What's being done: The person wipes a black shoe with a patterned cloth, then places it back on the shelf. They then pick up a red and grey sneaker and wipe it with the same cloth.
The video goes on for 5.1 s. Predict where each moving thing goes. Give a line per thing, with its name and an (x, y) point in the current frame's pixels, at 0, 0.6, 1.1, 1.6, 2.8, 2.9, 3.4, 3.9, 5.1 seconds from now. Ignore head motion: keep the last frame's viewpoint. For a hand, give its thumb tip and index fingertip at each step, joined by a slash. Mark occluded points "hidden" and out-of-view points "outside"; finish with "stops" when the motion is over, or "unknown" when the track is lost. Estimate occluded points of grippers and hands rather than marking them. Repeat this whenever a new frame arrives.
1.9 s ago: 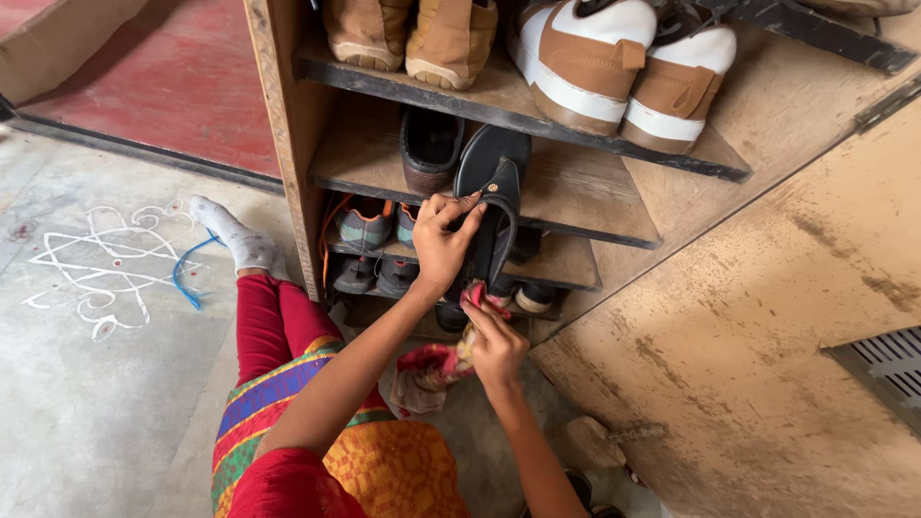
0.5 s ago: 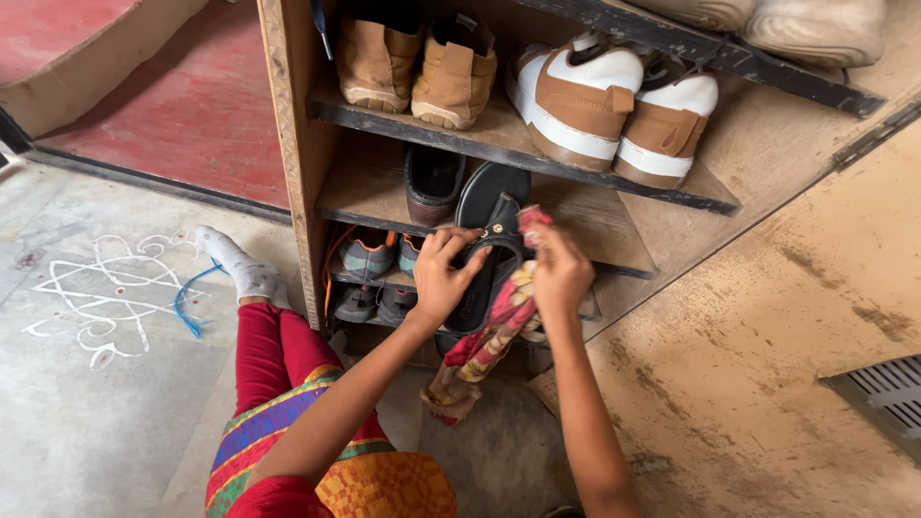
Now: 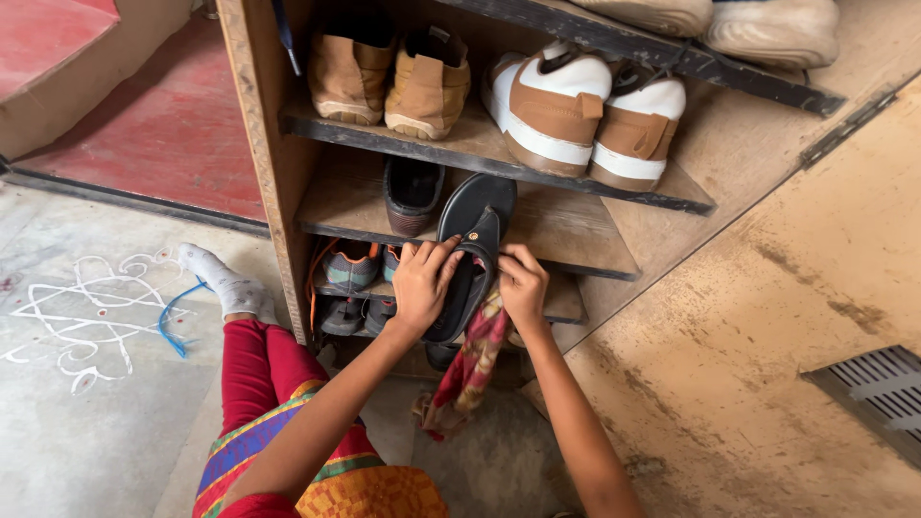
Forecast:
black thong sandal: (469, 256) (471, 257) (468, 257) (470, 257) (480, 324) (475, 338) (518, 278) (475, 231) (473, 248)
red floral cloth: (469, 360) (486, 331) (479, 330) (471, 349) (490, 394) (495, 410) (501, 416) (453, 348) (460, 378)
left hand: (460, 255)/(458, 237) (462, 256)/(461, 239) (461, 257)/(459, 239) (461, 257)/(460, 240) (482, 318)/(502, 301) (494, 329)/(516, 318) (511, 309)/(515, 296) (444, 279)/(470, 227) (436, 251)/(458, 220)
right hand: (508, 266)/(498, 255) (529, 236)/(524, 229) (524, 209)/(522, 198) (511, 237)/(504, 222) (511, 359)/(501, 309) (518, 369)/(504, 348) (560, 344)/(545, 336) (491, 272)/(470, 258) (482, 309)/(471, 299)

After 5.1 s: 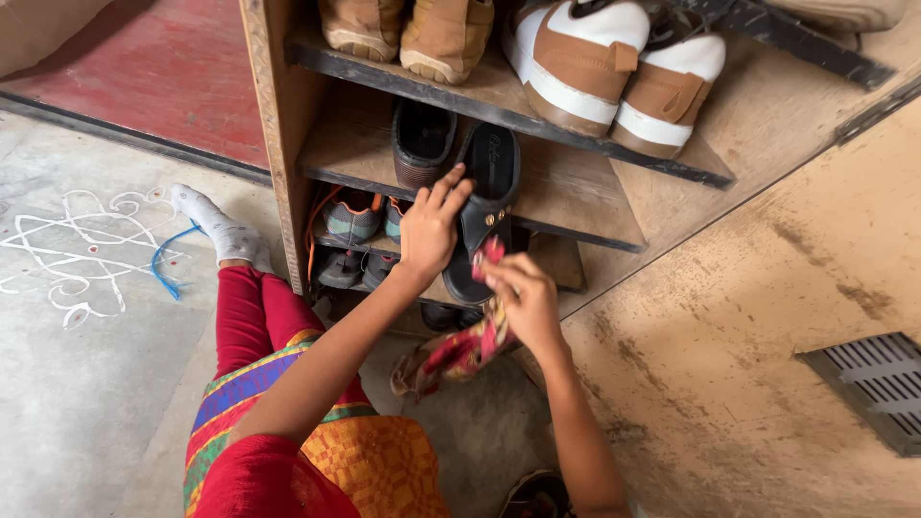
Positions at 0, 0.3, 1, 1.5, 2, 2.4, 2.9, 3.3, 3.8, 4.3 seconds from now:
red floral cloth: (463, 342) (479, 342) (472, 362) (449, 349) (466, 355) (457, 342) (441, 371) (460, 375) (446, 347) (485, 352)
right hand: (489, 275)/(479, 264) (508, 247)/(508, 232) (505, 293)/(499, 275) (487, 309)/(475, 279) (491, 231)/(493, 215) (495, 280)/(485, 262) (462, 274)/(455, 255) (492, 305)/(484, 291) (476, 260)/(476, 253) (520, 284)/(514, 268)

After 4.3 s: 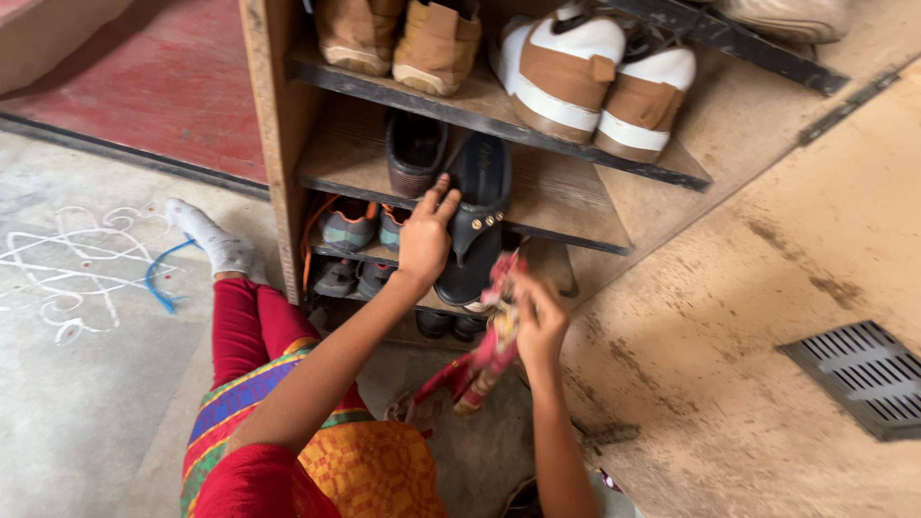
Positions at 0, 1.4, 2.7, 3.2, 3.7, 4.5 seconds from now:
red floral cloth: (482, 353) (454, 336) (476, 337) (452, 338) (477, 351) (482, 348)
right hand: (515, 286)/(509, 271) (489, 240)/(494, 229) (519, 272)/(505, 259) (486, 254)/(481, 243) (529, 302)/(507, 287) (512, 272)/(510, 251)

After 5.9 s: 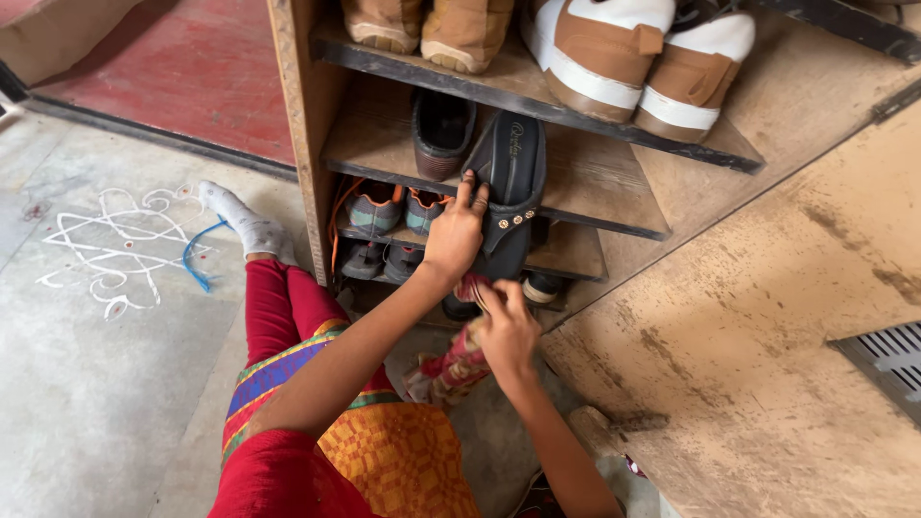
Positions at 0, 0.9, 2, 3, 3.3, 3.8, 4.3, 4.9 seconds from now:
black thong sandal: (507, 204) (496, 205) (496, 203) (505, 213) (508, 186) (497, 198) (494, 207) (488, 205)
red floral cloth: (455, 363) (496, 322) (457, 342) (476, 338) (488, 333) (474, 309) (511, 296) (482, 305)
left hand: (468, 223)/(482, 183) (447, 206)/(464, 175) (449, 215)/(465, 180) (465, 226)/(484, 189) (479, 219)/(485, 190) (474, 212)/(483, 196) (489, 209)/(480, 202) (470, 200)/(463, 199)
right hand: (489, 316)/(483, 291) (569, 233)/(563, 231) (491, 315)/(494, 303) (525, 272)/(519, 259) (492, 234)/(493, 214) (513, 215)/(522, 201) (590, 205)/(597, 198) (535, 217)/(516, 198)

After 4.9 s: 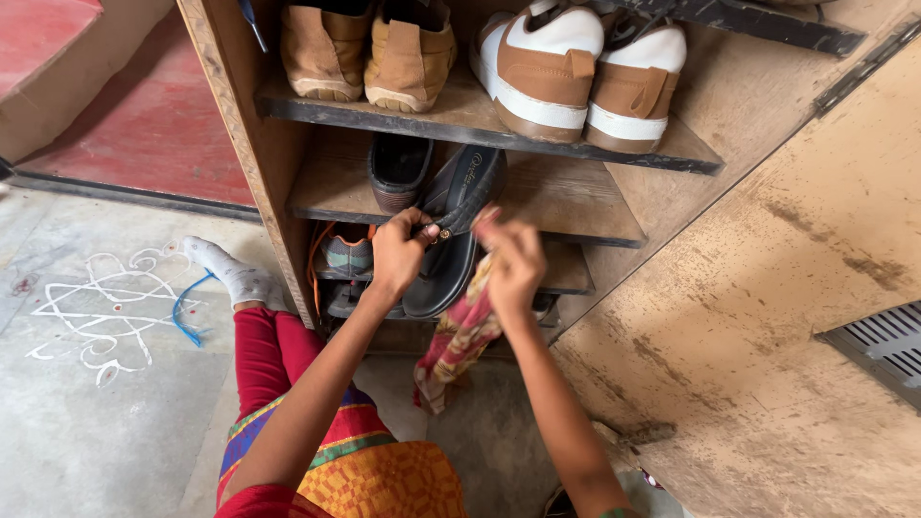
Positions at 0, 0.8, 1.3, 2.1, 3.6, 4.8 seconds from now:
black thong sandal: (455, 230) (468, 230) (493, 270) (506, 227) (462, 213) (446, 208)
red floral cloth: (460, 331) (480, 346) (498, 372) (460, 382) (436, 342) (458, 308)
left hand: (436, 227)/(430, 227) (456, 239)/(453, 230) (481, 263)/(499, 262) (468, 240)/(468, 225) (475, 268)/(438, 221) (433, 257)/(413, 208)
right hand: (504, 236)/(482, 219) (526, 273)/(526, 254) (566, 273)/(562, 270) (507, 290)/(492, 298) (491, 252)/(489, 231) (511, 233)/(519, 213)

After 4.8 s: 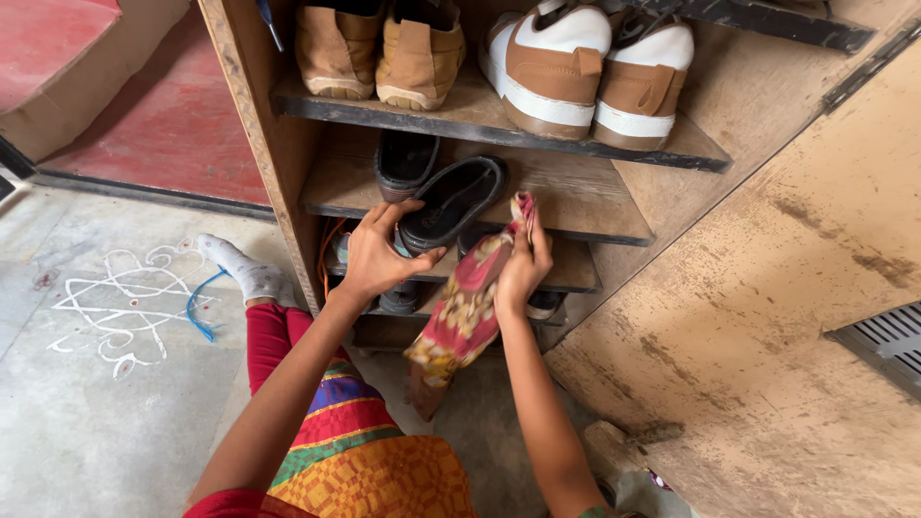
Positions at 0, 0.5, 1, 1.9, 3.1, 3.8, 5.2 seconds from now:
black thong sandal: (452, 204) (450, 201) (452, 201) (459, 209) (471, 211) (479, 207) (483, 206)
red floral cloth: (463, 305) (424, 310) (442, 311) (428, 322) (432, 332) (452, 328) (453, 337)
left hand: (439, 252)/(420, 204) (431, 250)/(410, 208) (436, 254)/(414, 211) (450, 263)/(427, 214) (452, 273)/(448, 227) (477, 263)/(475, 224) (472, 246)/(484, 226)
right hand: (517, 231)/(525, 211) (452, 245)/(458, 228) (480, 223)/(485, 203) (471, 246)/(475, 230) (493, 260)/(499, 243) (519, 269)/(528, 256) (520, 275)/(528, 268)

